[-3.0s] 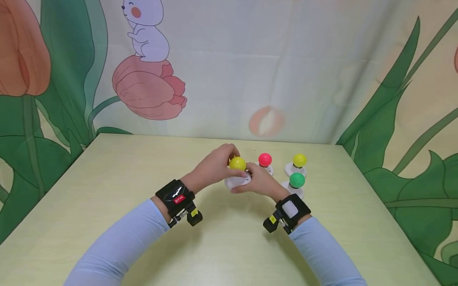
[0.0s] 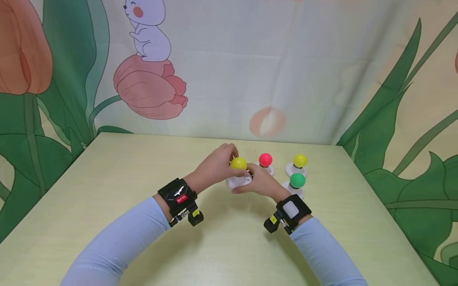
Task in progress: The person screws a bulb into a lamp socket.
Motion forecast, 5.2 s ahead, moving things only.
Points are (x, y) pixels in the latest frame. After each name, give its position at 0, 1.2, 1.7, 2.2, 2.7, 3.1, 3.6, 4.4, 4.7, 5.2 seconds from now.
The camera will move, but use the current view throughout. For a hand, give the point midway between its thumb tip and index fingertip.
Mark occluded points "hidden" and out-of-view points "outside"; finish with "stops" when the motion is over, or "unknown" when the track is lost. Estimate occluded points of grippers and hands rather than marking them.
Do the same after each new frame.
yellow light bulb: (239, 164) (242, 167) (240, 165) (241, 167) (239, 166) (241, 167) (241, 167) (240, 166) (241, 171) (241, 174)
left hand: (236, 165) (237, 165) (237, 164) (240, 164) (236, 168) (238, 161) (238, 168) (238, 169) (239, 172) (239, 175)

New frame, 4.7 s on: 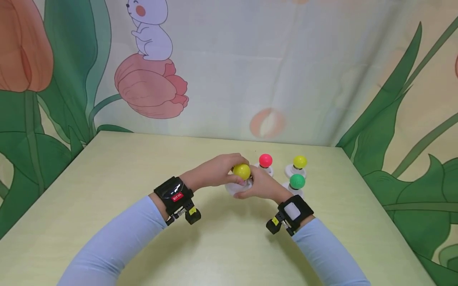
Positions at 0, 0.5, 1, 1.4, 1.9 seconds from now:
yellow light bulb: (242, 172) (242, 174) (244, 173) (248, 171) (252, 179)
white round lamp socket: (238, 186) (239, 187) (240, 184) (244, 183) (249, 189)
left hand: (239, 173) (240, 176) (208, 143) (187, 160) (186, 159)
right hand: (229, 180) (229, 181) (230, 179) (234, 177) (240, 183)

